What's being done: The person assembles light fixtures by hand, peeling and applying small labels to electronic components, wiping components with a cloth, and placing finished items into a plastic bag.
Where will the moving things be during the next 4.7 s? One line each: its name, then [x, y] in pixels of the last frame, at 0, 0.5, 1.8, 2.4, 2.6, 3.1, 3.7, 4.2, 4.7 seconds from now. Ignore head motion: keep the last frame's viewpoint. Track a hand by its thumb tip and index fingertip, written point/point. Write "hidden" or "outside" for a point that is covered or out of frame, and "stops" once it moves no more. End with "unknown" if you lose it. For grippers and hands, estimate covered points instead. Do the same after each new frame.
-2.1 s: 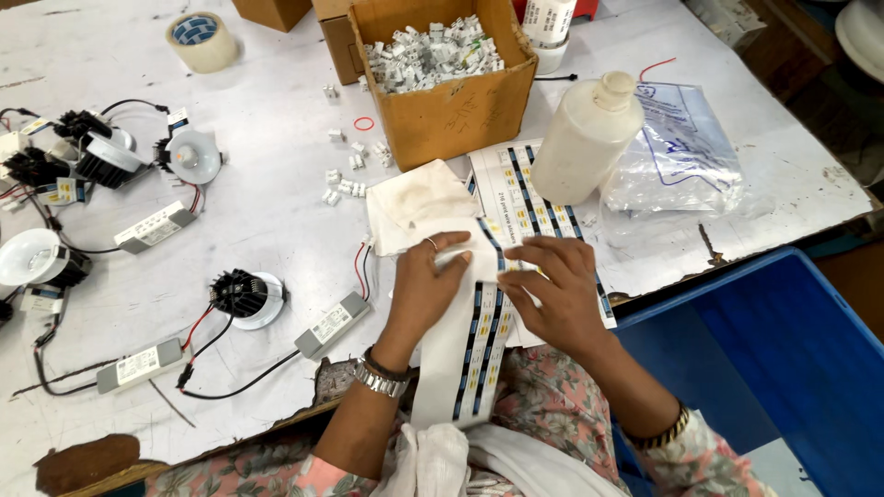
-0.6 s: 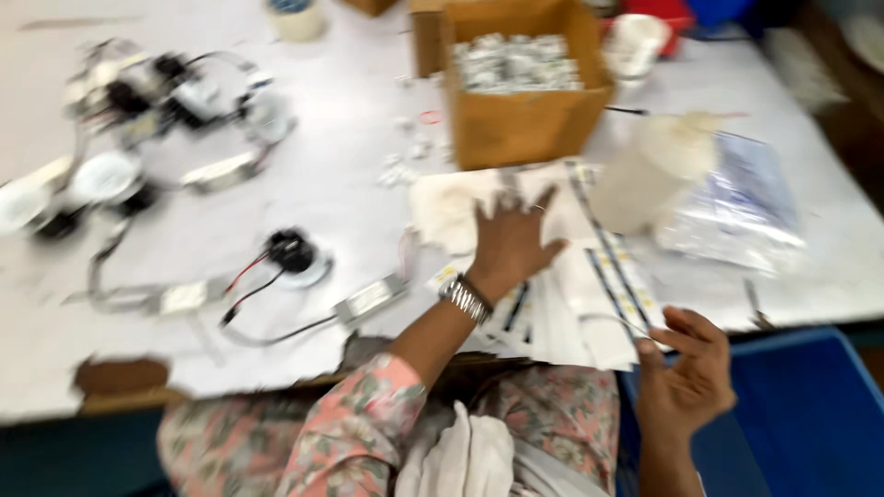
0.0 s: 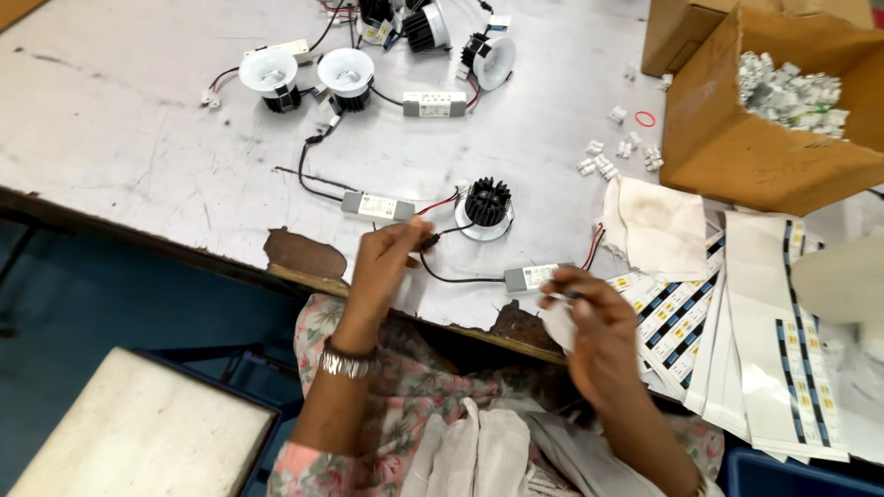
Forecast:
small black, white and yellow label: [559, 295] [538, 243] [503, 276] [517, 268] [579, 268] [483, 259] stops
downlight with black heat sink: [485, 207] [476, 212] [483, 224] [479, 226] [472, 224] stops
left hand: [420, 229]/[430, 231] [474, 244]/[500, 249] [508, 277]/[504, 256] [496, 279]/[498, 258] [495, 276]/[497, 264] [496, 276]/[502, 271] [497, 276]/[497, 270] [477, 253]/[481, 261] [477, 256]/[480, 266]
right hand: [576, 304]/[571, 292] [554, 252]/[551, 247] [524, 267]/[532, 270] [549, 263]/[547, 260] [604, 260]/[603, 257] [504, 253]/[509, 251] [511, 253]/[517, 252] stops

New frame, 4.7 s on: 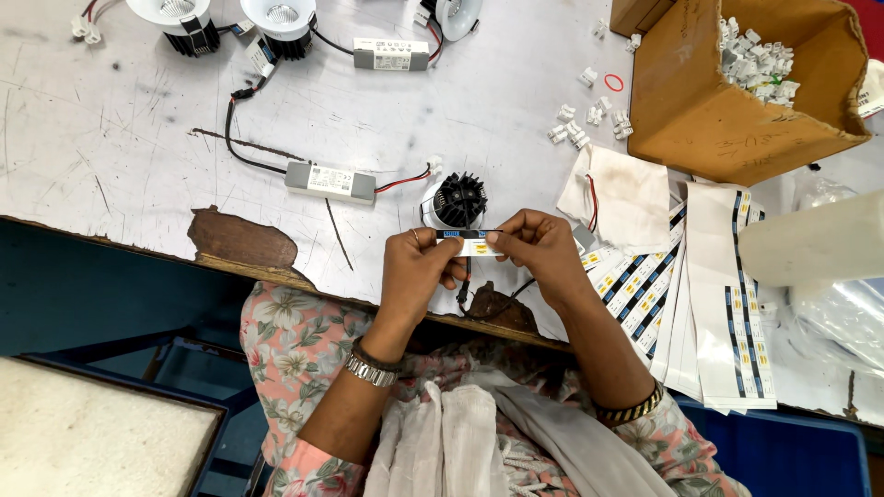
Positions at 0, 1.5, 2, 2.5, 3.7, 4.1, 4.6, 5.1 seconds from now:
small black, white and yellow label: [471, 243] [499, 243] [503, 246] [512, 247] [533, 246] [530, 246] [530, 244] [525, 251]
downlight with black heat sink: [456, 202] [468, 205] [474, 205] [498, 205] [515, 206] stops
left hand: [458, 239]/[460, 250] [489, 239]/[495, 245] [500, 264]/[501, 240] [503, 261]/[510, 239] [524, 262]/[522, 236] [526, 261]/[522, 234] [526, 262]/[522, 232] [524, 265]/[525, 245]
right hand: [492, 238]/[499, 240] [511, 235]/[518, 236] [516, 241]/[523, 242] [526, 243]/[535, 244] [546, 246]/[552, 244] [542, 250]/[547, 246] [539, 247]/[546, 242] [534, 249]/[539, 246]

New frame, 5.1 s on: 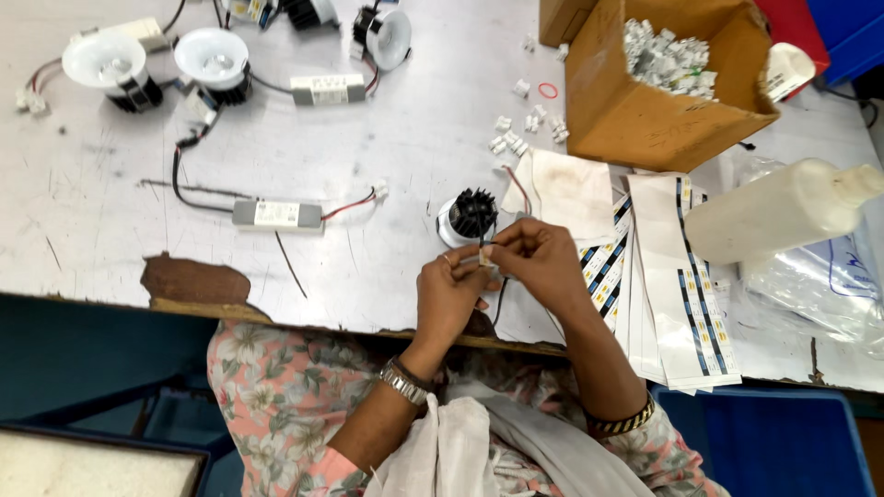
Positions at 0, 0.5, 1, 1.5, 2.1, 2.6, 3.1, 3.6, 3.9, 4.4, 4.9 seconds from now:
small black, white and yellow label: [483, 257] [468, 258] [498, 262] [492, 281] [479, 270] [482, 260] [477, 262] [480, 263] [483, 266] [480, 272] [484, 254]
left hand: [484, 270]/[484, 252] [483, 263]/[485, 269] [467, 256]/[471, 241] [475, 277]/[473, 285] [467, 262]/[449, 280] [469, 256]/[448, 272] [467, 253]/[452, 271] [463, 255]/[454, 270] [466, 259]/[456, 271] [469, 264]/[454, 276] [474, 239]/[466, 254]
right hand: [490, 253]/[495, 250] [471, 261]/[483, 259] [521, 263]/[524, 262] [522, 277]/[520, 278] [503, 270]/[507, 269] [500, 257]/[505, 259] [497, 260]/[502, 260] [498, 261]/[502, 262] [502, 262]/[505, 263] [499, 267]/[505, 270] [501, 252]/[507, 258]

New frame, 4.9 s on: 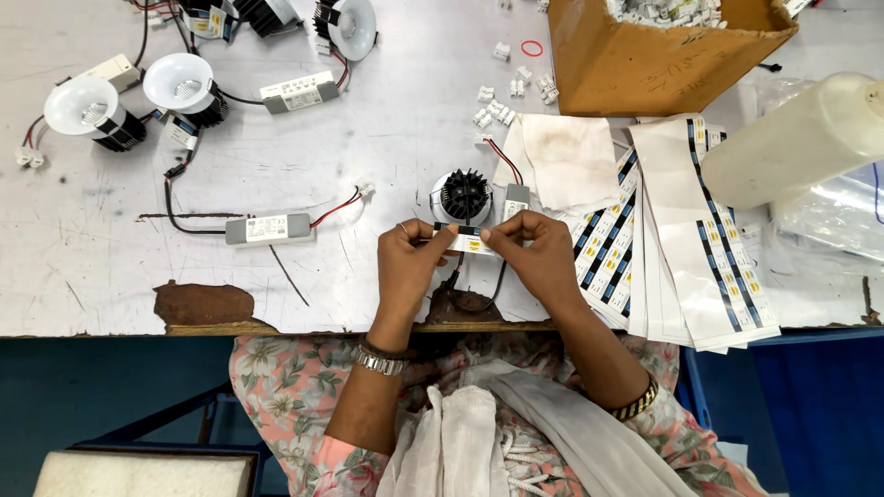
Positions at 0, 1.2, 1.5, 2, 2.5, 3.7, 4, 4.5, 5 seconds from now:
small black, white and yellow label: [468, 239] [470, 238] [471, 238] [476, 239] [486, 238] [484, 231] [482, 228] [466, 221] [470, 227]
downlight with black heat sink: [461, 197] [461, 197] [461, 197] [460, 201] [464, 198] [470, 191] [473, 186] stops
left hand: [454, 225]/[450, 241] [454, 225]/[447, 243] [451, 227]/[433, 229] [465, 241]/[461, 236] [477, 233]/[470, 228] [486, 241]/[475, 214] [480, 233]/[472, 208] [476, 232]/[467, 204] [473, 262]/[449, 209]
right hand: [485, 234]/[493, 239] [483, 231]/[493, 236] [484, 231]/[495, 235] [484, 232]/[494, 236] [489, 230]/[500, 233] [493, 224]/[500, 225] [489, 223]/[493, 222] [475, 220]/[481, 219] [495, 227]/[502, 226]

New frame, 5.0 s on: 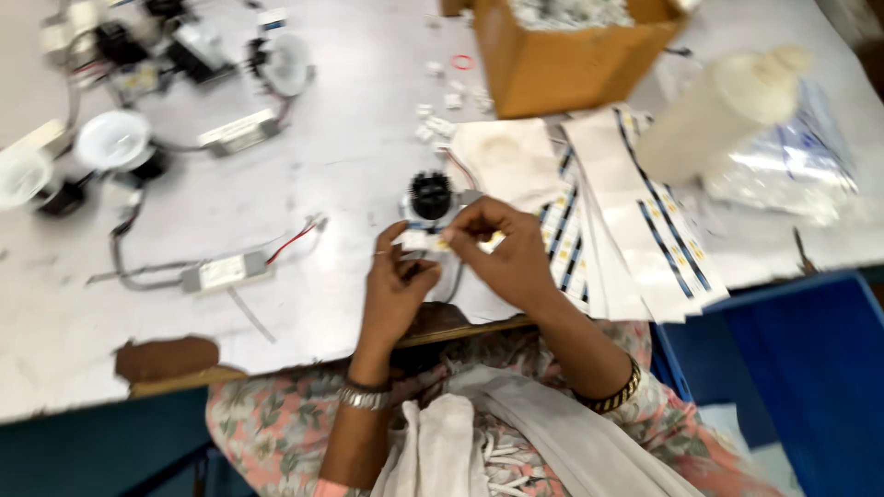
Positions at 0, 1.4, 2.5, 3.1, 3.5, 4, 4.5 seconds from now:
small black, white and yellow label: [425, 239] [454, 187] [405, 246] [391, 239] stops
downlight with black heat sink: [430, 197] [346, 192] [365, 207] [357, 208] stops
grey and white LED driver: hidden [472, 205] [553, 282] stops
left hand: [437, 272]/[408, 225] [373, 213]/[367, 200] [380, 261]/[376, 241] [370, 241]/[373, 257] [372, 240]/[374, 257] [372, 241]/[375, 257] [368, 242]/[367, 255]
right hand: [449, 236]/[456, 234] [481, 221]/[458, 170] [417, 234]/[423, 235] [408, 225]/[416, 225] stops

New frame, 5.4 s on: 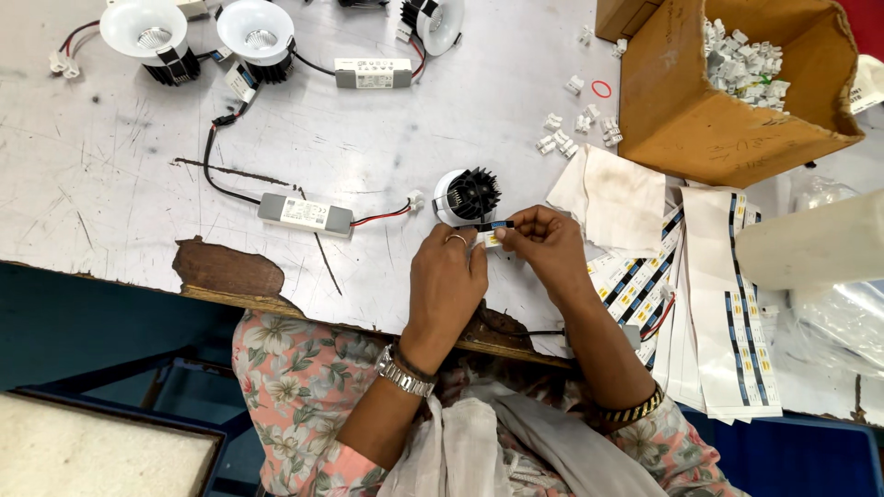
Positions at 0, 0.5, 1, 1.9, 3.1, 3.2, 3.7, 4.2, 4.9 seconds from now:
small black, white and yellow label: [492, 233] [497, 232] [501, 234] [505, 232] [484, 254] [472, 247] [463, 232] [452, 234] [465, 238]
downlight with black heat sink: [467, 196] [468, 197] [470, 201] [470, 204] [461, 211] [459, 210] [450, 200] stops
left hand: [478, 244]/[472, 231] [489, 243]/[481, 224] [509, 239]/[516, 230] [501, 236]/[505, 222] [472, 246]/[476, 241] [460, 244]/[466, 248] [455, 240]/[453, 228] [457, 242]/[447, 220] [456, 237]/[458, 254]
right hand: [499, 233]/[507, 226] [503, 232]/[510, 228] [513, 233]/[518, 231] [520, 238]/[536, 204] [489, 260]/[471, 238] [478, 251]/[469, 240] [474, 234]/[461, 222] [469, 228]/[460, 219] [475, 244]/[469, 222]

